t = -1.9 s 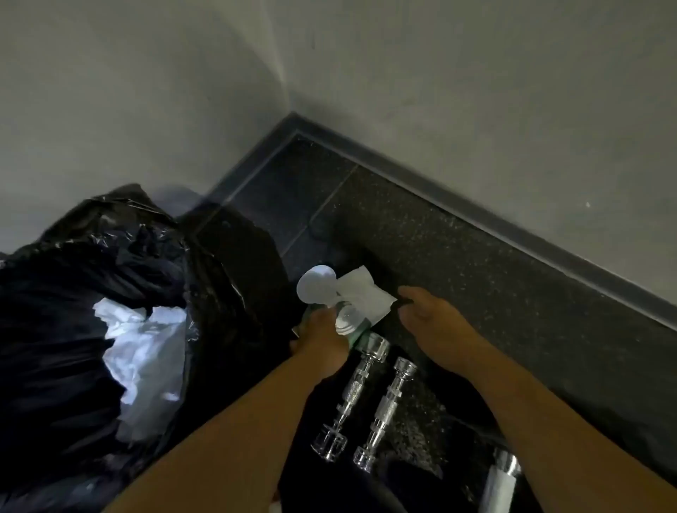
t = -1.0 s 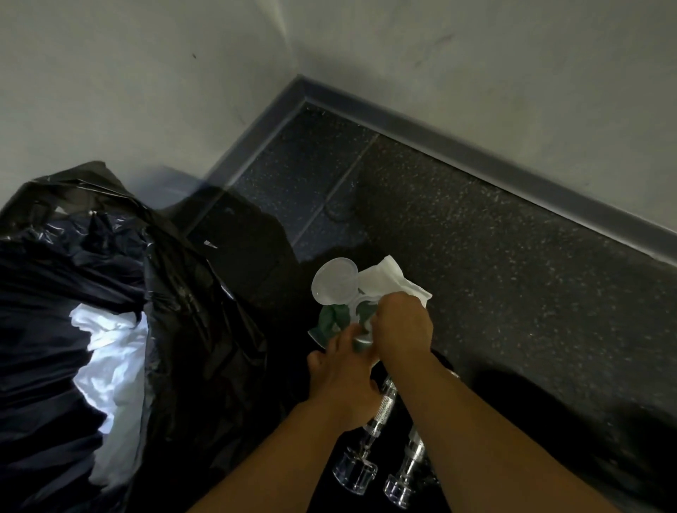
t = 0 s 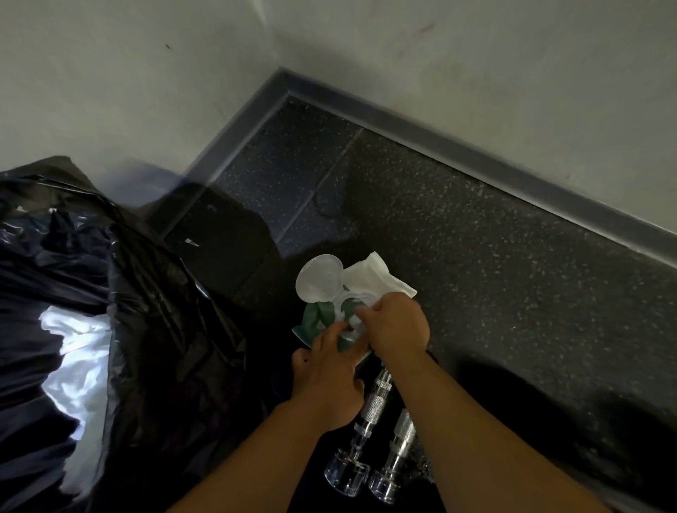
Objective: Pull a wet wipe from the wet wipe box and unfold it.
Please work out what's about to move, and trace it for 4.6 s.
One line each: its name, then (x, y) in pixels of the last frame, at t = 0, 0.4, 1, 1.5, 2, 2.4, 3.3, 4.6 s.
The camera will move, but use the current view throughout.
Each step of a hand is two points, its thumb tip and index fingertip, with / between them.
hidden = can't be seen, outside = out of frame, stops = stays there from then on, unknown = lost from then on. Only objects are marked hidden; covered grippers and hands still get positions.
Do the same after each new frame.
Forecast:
white wet wipe: (358, 318) (359, 317) (363, 317) (370, 314) (538, 312) hidden hidden hidden
left hand: (361, 374)/(375, 322) (365, 375)/(377, 332) (368, 376)/(376, 324) (350, 365)/(362, 313) (395, 357)/(410, 355) unknown
right hand: (360, 303)/(373, 315) (358, 330)/(365, 341) (373, 329)/(381, 336) (382, 312)/(388, 325) (622, 315)/(588, 306) unknown

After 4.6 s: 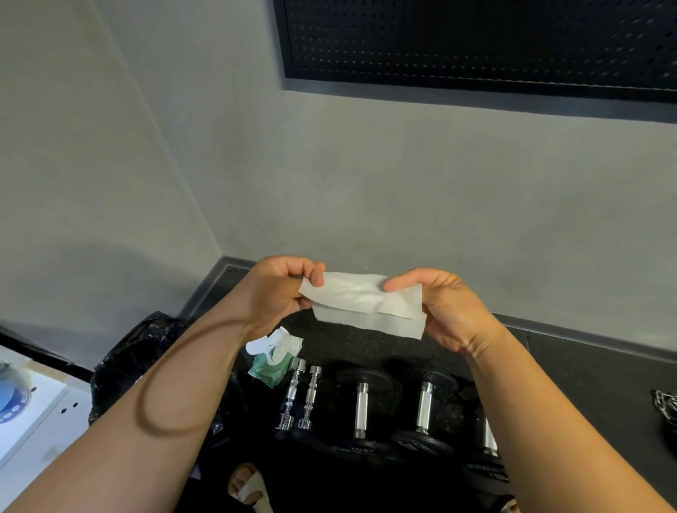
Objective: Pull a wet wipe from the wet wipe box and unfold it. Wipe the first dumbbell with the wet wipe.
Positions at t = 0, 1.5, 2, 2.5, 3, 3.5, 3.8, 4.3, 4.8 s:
white wet wipe: (365, 303) (342, 311) (338, 329) (337, 334) (349, 343) (368, 324) (359, 314) (392, 297) (414, 278)
chrome dumbbell with larger heads: (292, 392) (292, 392) (292, 392) (293, 395) (298, 372) (338, 334) (373, 328) (418, 321) (427, 307)
left hand: (315, 291)/(322, 287) (322, 303)/(316, 288) (297, 372)/(295, 372) (293, 405)/(290, 406) (302, 378)/(301, 385) (342, 340)/(345, 351) (378, 333)/(388, 337) (429, 333)/(437, 343) (435, 320)/(446, 334)
right hand: (399, 301)/(389, 291) (349, 300)/(338, 299) (340, 322)/(334, 323) (339, 327)/(334, 328) (351, 335)/(349, 336) (366, 314)/(363, 318) (371, 295)/(350, 303) (389, 254)/(394, 266) (426, 266)/(419, 254)

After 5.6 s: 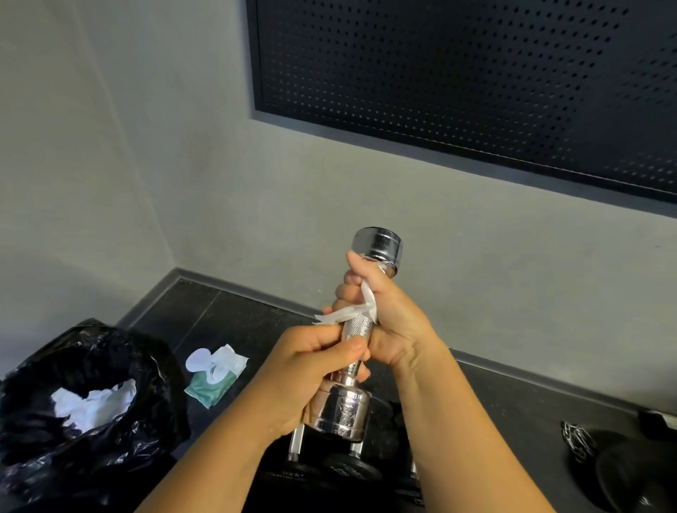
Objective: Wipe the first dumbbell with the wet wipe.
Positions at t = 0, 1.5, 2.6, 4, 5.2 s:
white wet wipe: (354, 308) (304, 306) (311, 345) (300, 374) (319, 339)
chrome dumbbell with larger heads: (357, 332) (311, 335) (322, 338) (303, 325) (261, 319)
left hand: (368, 342)/(369, 356) (327, 349)/(298, 371) (328, 285)/(330, 295) (317, 269)/(305, 275) (239, 283)/(251, 285)
right hand: (342, 257)/(355, 278) (288, 271)/(299, 287) (283, 327)/(285, 333) (271, 373)/(273, 383) (309, 343)/(317, 295)

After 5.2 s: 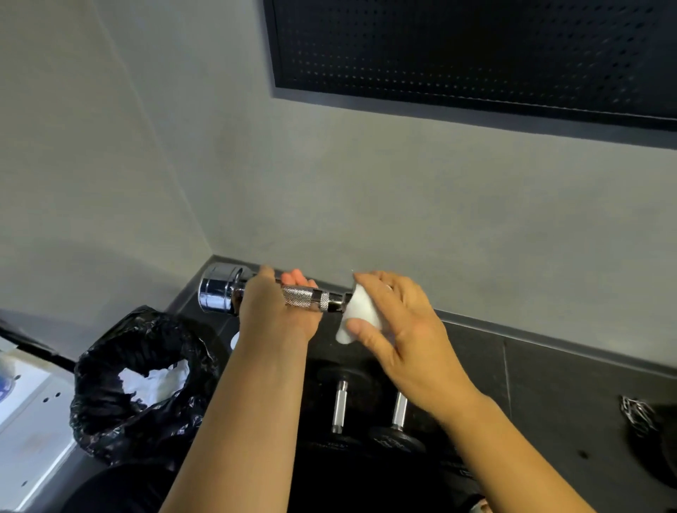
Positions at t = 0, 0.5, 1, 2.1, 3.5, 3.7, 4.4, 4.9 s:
white wet wipe: (360, 314) (376, 311) (388, 304) (374, 296) (346, 289) (367, 280) (401, 265) (330, 220)
chrome dumbbell with larger heads: (299, 297) (304, 296) (312, 295) (302, 298) (279, 301) (285, 295) (310, 288) (328, 305)
left hand: (275, 263)/(287, 264) (272, 233)/(280, 282) (290, 245)/(301, 261) (285, 250)/(290, 261) (279, 269)/(280, 271) (282, 263)/(283, 259) (325, 257)/(312, 260) (346, 279)/(345, 270)
right hand: (350, 319)/(354, 270) (362, 283)/(356, 312) (379, 292)/(386, 285) (352, 296)/(369, 282) (343, 251)/(322, 281) (374, 239)/(328, 258) (423, 240)/(381, 262) (301, 203)/(330, 197)

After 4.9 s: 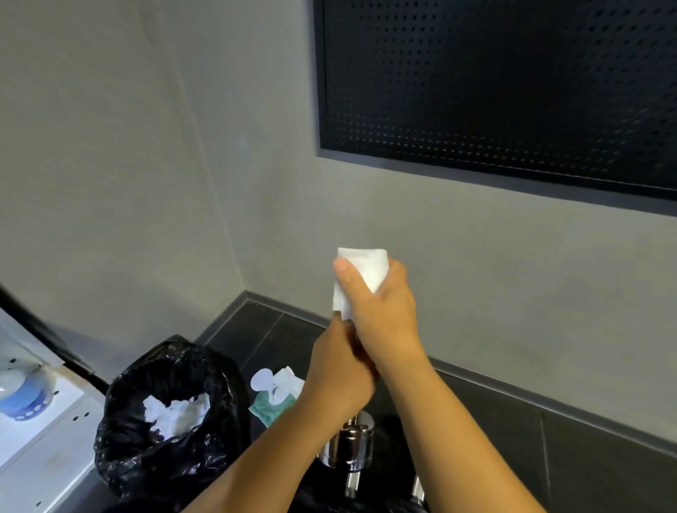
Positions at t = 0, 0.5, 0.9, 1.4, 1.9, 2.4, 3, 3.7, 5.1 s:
white wet wipe: (362, 276) (399, 291) (391, 281) (400, 282) (380, 282) (372, 291) (362, 302) (371, 291) (358, 330)
chrome dumbbell with larger heads: (353, 358) (364, 375) (360, 368) (355, 369) (351, 371) (331, 371) (323, 385) (325, 382) (313, 372)
left hand: (372, 333)/(372, 323) (400, 365)/(395, 352) (382, 345)/(373, 335) (379, 364)/(377, 357) (369, 338)/(363, 333) (365, 360)/(360, 369) (357, 373)/(342, 385) (357, 372)/(343, 381) (344, 350)/(335, 357)
right hand: (337, 261)/(363, 254) (400, 258)/(345, 254) (353, 270)/(379, 282) (374, 267)/(364, 271) (345, 275)/(379, 281) (343, 272)/(335, 276) (342, 284)/(327, 302) (343, 282)/(334, 300) (365, 323)/(353, 305)

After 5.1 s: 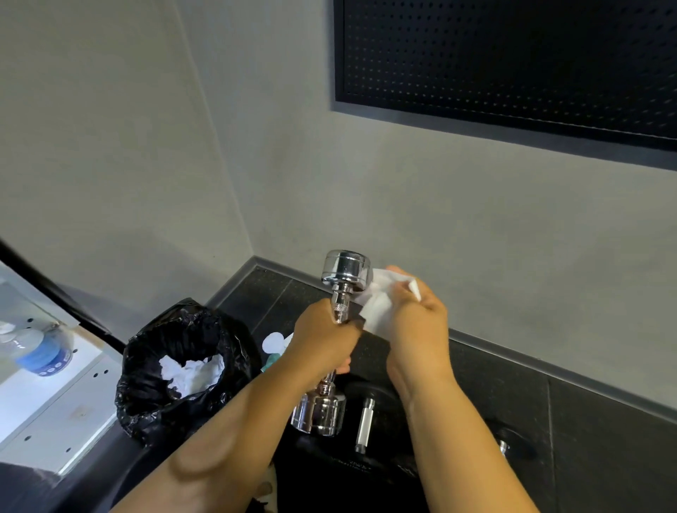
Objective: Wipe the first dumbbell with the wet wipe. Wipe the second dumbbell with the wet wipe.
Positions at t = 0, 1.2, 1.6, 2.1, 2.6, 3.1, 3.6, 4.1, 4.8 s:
white wet wipe: (383, 297) (327, 335) (311, 359) (303, 382) (299, 398) (303, 393) (326, 370) (326, 364) (341, 330)
chrome dumbbell with larger heads: (333, 338) (314, 348) (301, 372) (298, 400) (296, 414) stops
chrome dumbbell with smaller heads: hidden hidden (318, 421) (318, 421) (318, 421) (318, 421) (321, 417) (321, 414) (323, 342)
left hand: (366, 317)/(356, 324) (318, 340)/(319, 341) (306, 361)/(308, 362) (300, 382)/(299, 378) (298, 393)/(296, 388) (302, 399)/(299, 394) (321, 406)/(314, 406) (318, 400)/(313, 404) (320, 335)/(315, 344)
right hand: (390, 290)/(377, 271) (318, 329)/(313, 328) (305, 355)/(299, 350) (303, 378)/(295, 376) (296, 389)/(294, 388) (302, 388)/(299, 393) (324, 365)/(328, 361) (327, 360)/(328, 359) (355, 319)/(344, 320)

